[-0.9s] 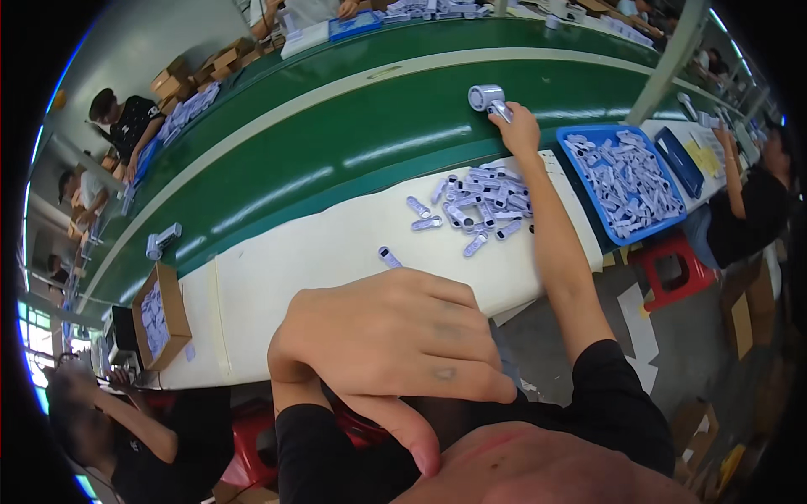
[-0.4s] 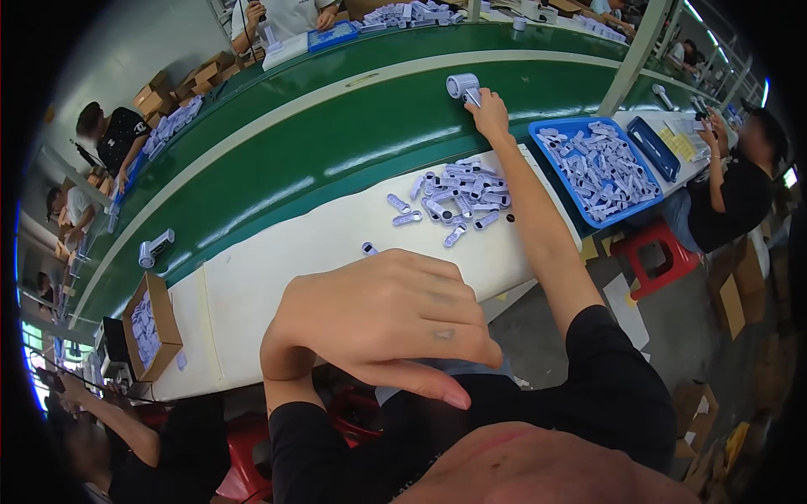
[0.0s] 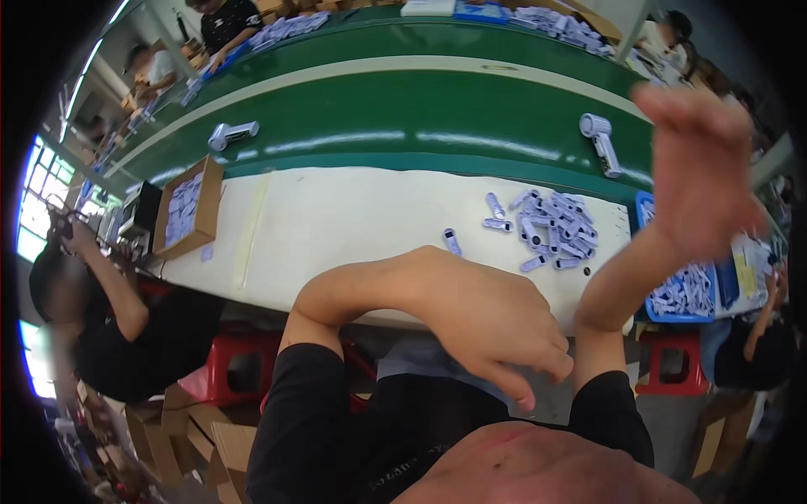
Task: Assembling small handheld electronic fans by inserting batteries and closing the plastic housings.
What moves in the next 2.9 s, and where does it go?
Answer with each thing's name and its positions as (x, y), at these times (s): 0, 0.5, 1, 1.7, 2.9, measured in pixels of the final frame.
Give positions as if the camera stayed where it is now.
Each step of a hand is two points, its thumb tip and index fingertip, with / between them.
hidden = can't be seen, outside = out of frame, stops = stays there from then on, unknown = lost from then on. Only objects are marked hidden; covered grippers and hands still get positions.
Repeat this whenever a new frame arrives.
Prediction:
left hand: (518, 400)/(539, 371) (531, 370)/(539, 345) (529, 383)/(536, 357) (516, 390)/(531, 367) (534, 384)/(545, 376)
right hand: (729, 230)/(682, 121) (723, 417)/(739, 385) (724, 416)/(740, 415) unknown

